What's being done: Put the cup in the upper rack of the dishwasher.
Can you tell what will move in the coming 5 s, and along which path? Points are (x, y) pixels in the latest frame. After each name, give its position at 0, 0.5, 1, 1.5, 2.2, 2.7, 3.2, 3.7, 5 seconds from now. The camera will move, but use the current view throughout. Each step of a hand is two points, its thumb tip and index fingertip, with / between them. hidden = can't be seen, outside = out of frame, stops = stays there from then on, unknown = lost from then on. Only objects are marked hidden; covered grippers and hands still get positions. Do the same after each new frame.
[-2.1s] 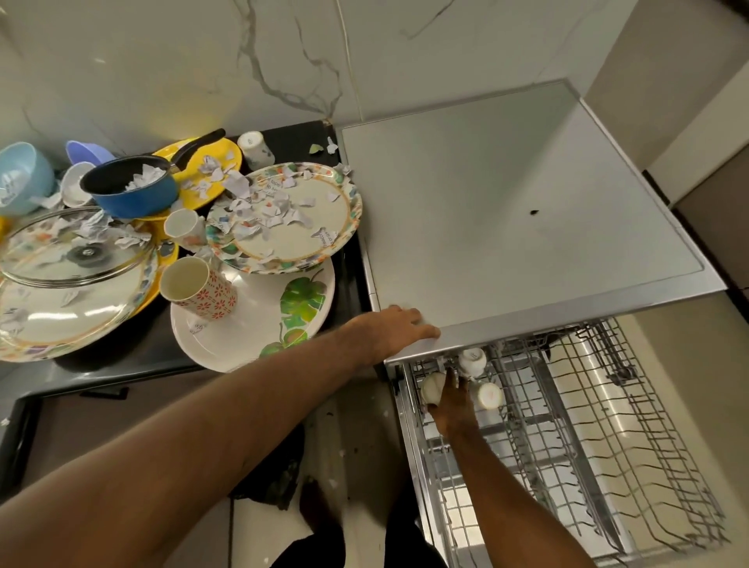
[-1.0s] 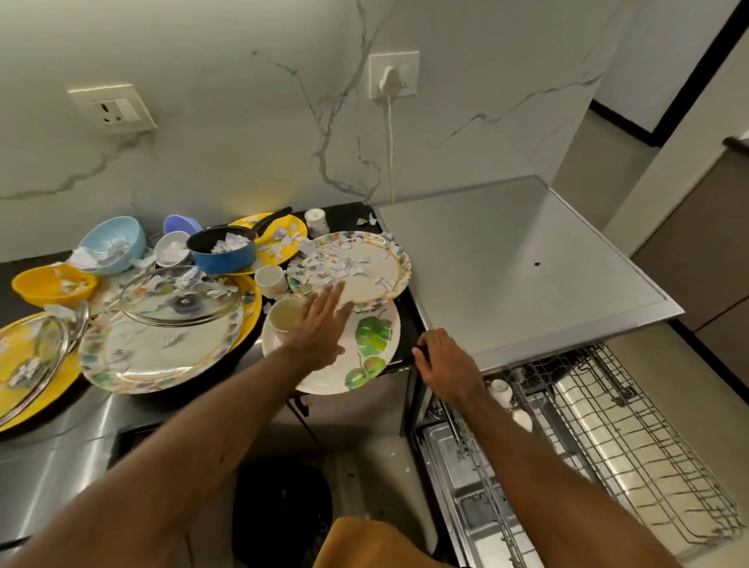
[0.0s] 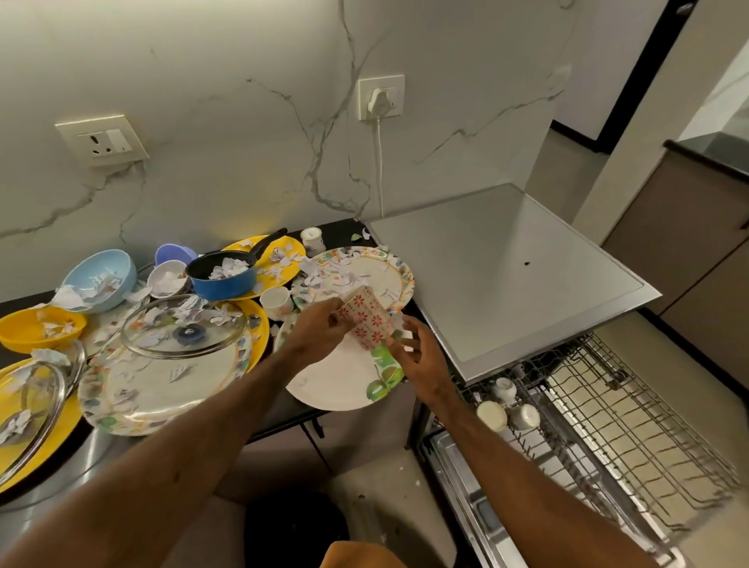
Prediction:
red floral mug: (366, 317) (528, 372) (554, 425) (526, 443) (504, 443) (510, 445) stops
left hand: (359, 318)/(355, 314) (500, 358)/(482, 352) (480, 370)/(513, 351) (493, 367)/(521, 340) (499, 366)/(523, 338) (496, 370)/(522, 340) (472, 352)/(499, 337) (350, 312)/(354, 303) (267, 322)/(275, 311)
right hand: (389, 344)/(406, 320) (531, 384)/(556, 370) (544, 439)/(575, 411) (519, 457)/(537, 428) (497, 459)/(519, 436) (518, 460)/(533, 433) (520, 371)/(521, 370) (372, 364)/(365, 351) (360, 370)/(348, 346)

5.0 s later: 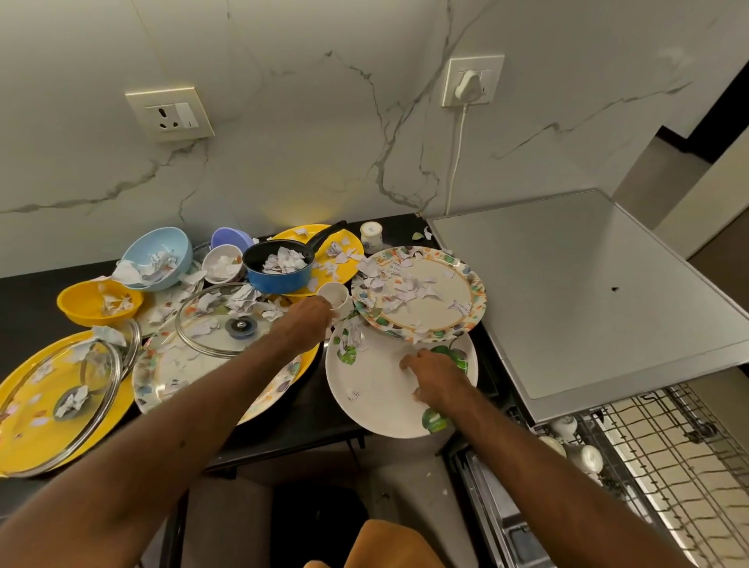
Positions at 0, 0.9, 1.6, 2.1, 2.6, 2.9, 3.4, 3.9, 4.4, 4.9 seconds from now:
small white cup: (335, 299) (424, 348) (581, 416) (664, 475) (633, 487) (621, 496) (597, 488) (589, 487) (607, 488) (602, 489)
left hand: (323, 326)/(331, 314) (418, 336)/(410, 331) (592, 412)/(575, 416) (598, 416)/(614, 405) (589, 405)/(645, 386) (598, 400)/(644, 386) (603, 397)/(645, 385) (594, 400)/(642, 384) (597, 402)/(646, 386) (615, 396)/(606, 386)
right hand: (417, 392)/(405, 362) (411, 363)/(431, 327) (565, 423)/(590, 394) (651, 485)/(682, 464) (633, 504)/(648, 473) (623, 515)/(637, 485) (608, 501)/(615, 477) (602, 504)/(612, 476) (624, 495)/(629, 475) (641, 392)/(642, 387)

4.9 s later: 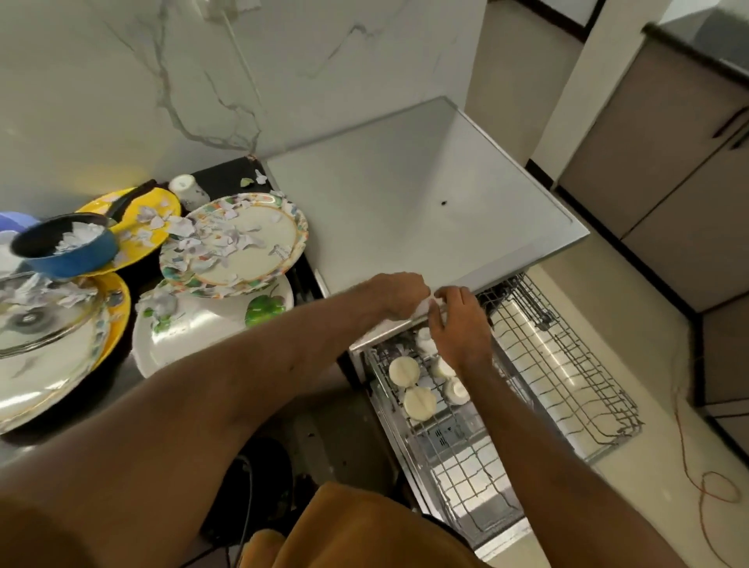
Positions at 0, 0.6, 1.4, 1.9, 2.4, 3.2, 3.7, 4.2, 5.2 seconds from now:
small white patterned cup: (188, 192) (188, 192) (188, 192) (188, 192) (188, 187) (228, 214) (362, 277) (488, 385) (474, 408)
left hand: (414, 311)/(415, 302) (216, 287)/(225, 285) (197, 224)/(175, 213) (193, 197)/(157, 188) (202, 191)/(175, 187) (237, 206)/(239, 203) (367, 298)/(372, 274) (409, 324)/(441, 310) (402, 314)/(454, 286)
right hand: (433, 303)/(440, 297) (240, 335)/(241, 309) (246, 333)/(240, 315) (237, 321)/(238, 316) (239, 316)/(240, 312) (237, 330)/(243, 316) (358, 275)/(386, 266) (472, 395)/(496, 373) (462, 422)/(482, 404)

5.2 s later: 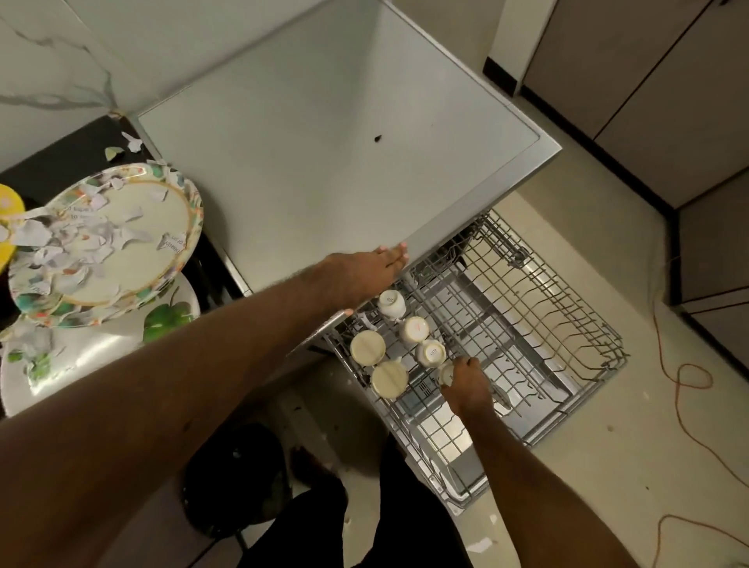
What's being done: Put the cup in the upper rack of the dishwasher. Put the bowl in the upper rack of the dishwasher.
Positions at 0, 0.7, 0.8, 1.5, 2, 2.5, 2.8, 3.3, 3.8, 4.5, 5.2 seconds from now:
left hand: (344, 295)/(402, 249) (343, 298)/(402, 249) (342, 298)/(402, 249) (325, 286)/(364, 252) (111, 318)/(121, 275) outside outside outside outside outside outside
right hand: (438, 390)/(458, 365) (442, 390)/(459, 362) (444, 392)/(461, 364) (394, 320)/(397, 300) (163, 356)/(167, 331) (77, 403)/(50, 364) (98, 398)/(68, 335) (86, 370)/(62, 330) (90, 373)/(50, 327) (95, 396)/(45, 338) outside

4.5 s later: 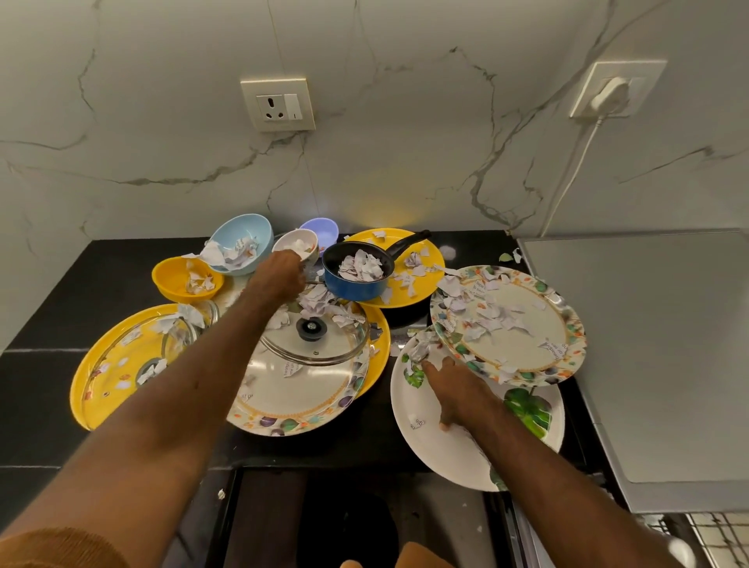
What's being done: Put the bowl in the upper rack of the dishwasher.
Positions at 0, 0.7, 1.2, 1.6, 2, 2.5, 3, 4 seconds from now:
small white bowl: (296, 246) (444, 345) (465, 363) (481, 348) (448, 350) (503, 357) (684, 426) outside
left hand: (298, 277)/(297, 271) (404, 376)/(419, 364) (468, 402)/(450, 319) (474, 390)/(472, 313) (422, 372)/(447, 310) (508, 389)/(487, 328) (678, 442)/(667, 448) (724, 472)/outside
right hand: (447, 426)/(428, 359) (461, 331)/(460, 316) (501, 339)/(503, 318) (468, 336)/(458, 329) (444, 372)/(439, 369) (535, 356)/(502, 359) (692, 428)/(651, 414) outside

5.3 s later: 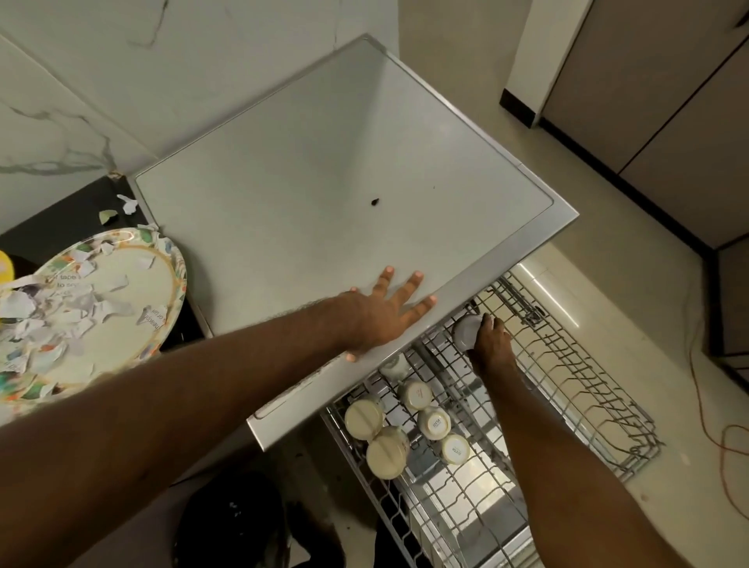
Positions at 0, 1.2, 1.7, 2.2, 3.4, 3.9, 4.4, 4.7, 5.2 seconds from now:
small white bowl: (470, 333) (351, 467) hidden hidden hidden hidden hidden hidden hidden
left hand: (350, 350)/(426, 290) (32, 394)/(44, 345) outside outside outside outside outside outside outside
right hand: (466, 359)/(488, 318) (73, 378)/(98, 377) outside outside outside outside outside outside outside

